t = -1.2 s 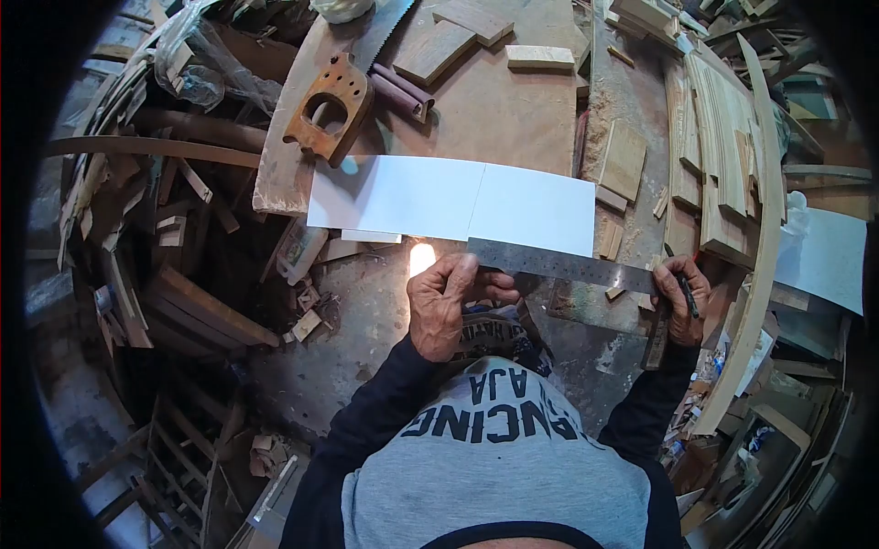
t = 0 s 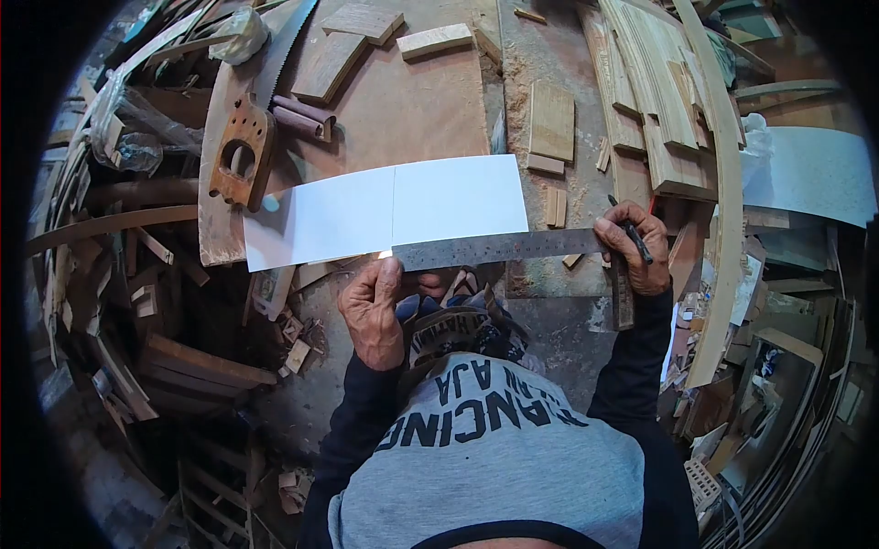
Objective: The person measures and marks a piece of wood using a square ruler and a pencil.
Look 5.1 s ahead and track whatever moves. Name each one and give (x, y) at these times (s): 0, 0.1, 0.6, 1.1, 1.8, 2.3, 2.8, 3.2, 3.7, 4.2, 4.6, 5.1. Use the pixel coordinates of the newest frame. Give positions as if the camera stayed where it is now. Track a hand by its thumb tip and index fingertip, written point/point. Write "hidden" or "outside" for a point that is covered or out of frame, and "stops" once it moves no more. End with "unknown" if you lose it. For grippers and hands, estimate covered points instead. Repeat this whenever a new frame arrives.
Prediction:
metal try square with dark handle: (543, 244) (541, 244) (531, 243) (534, 244) (535, 240) (542, 169) (532, 165) (527, 163) (539, 158) (538, 156) (560, 117) (560, 156)
dark pencil: (635, 237) (634, 235) (637, 234) (635, 234) (640, 236) (650, 193) (640, 183) (634, 176) (628, 164) (628, 163) (663, 178) (661, 221)
left hand: (392, 259)/(415, 262) (392, 261)/(415, 262) (398, 268)/(418, 260) (397, 267)/(417, 257) (397, 266)/(419, 260) (481, 286)/(471, 253) (511, 255)/(477, 188) (515, 257)/(476, 184) (512, 252)/(479, 178) (510, 250)/(480, 178) (479, 238)/(427, 146) (408, 120)/(427, 135)
right hand: (600, 222)/(603, 227) (600, 222)/(604, 227) (600, 219)/(606, 226) (599, 220)/(605, 227) (607, 217)/(607, 223) (618, 172)/(616, 175) (608, 161)/(608, 167) (603, 157)/(605, 161) (599, 147)/(601, 152) (598, 142)/(601, 150) (637, 145)/(632, 151) (638, 184)/(631, 189)

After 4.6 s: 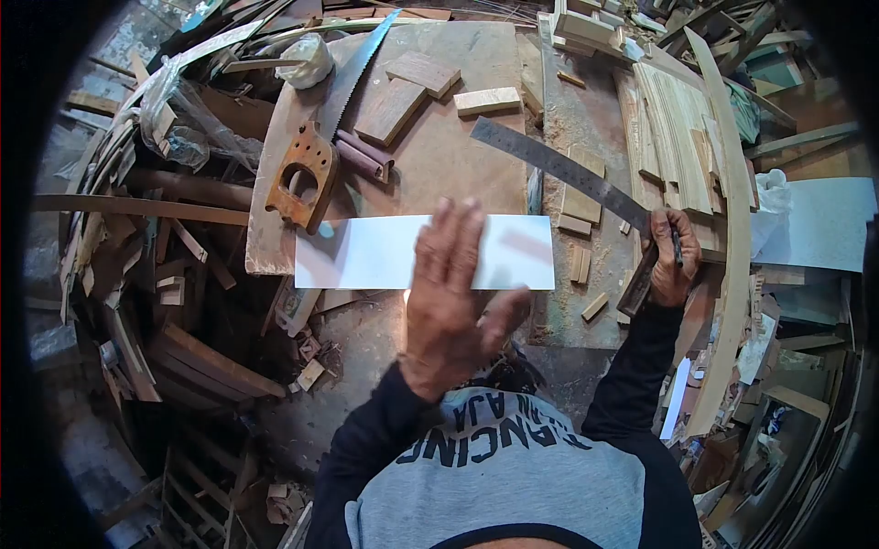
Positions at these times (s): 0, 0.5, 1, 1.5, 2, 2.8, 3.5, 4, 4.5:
metal try square with dark handle: (591, 184) (586, 222) (608, 257) (562, 273) (562, 271) (591, 270) (597, 226) (585, 230) (583, 232)
dark pencil: (676, 243) (671, 282) (650, 338) (585, 352) (584, 353) (601, 359) (624, 296) (605, 285) (621, 303)
white rectangular board: (415, 251) (415, 251) (415, 251) (415, 251) (415, 251) (426, 248) (424, 250) (428, 249) (434, 246)
left hand: (513, 288)/(483, 208) (471, 185)/(482, 197) (433, 159)/(453, 182) (455, 281)/(460, 233) (420, 295)/(390, 227) (424, 297)/(401, 223) (402, 293)/(390, 216) (407, 296)/(394, 222) (413, 292)/(401, 219)
right hand: (656, 213)/(651, 218) (653, 249)/(647, 253) (642, 308)/(630, 315) (578, 322)/(567, 325) (578, 321)/(565, 324) (596, 326)/(584, 329) (619, 266)/(619, 271) (611, 269)/(621, 261) (624, 279)/(627, 272)

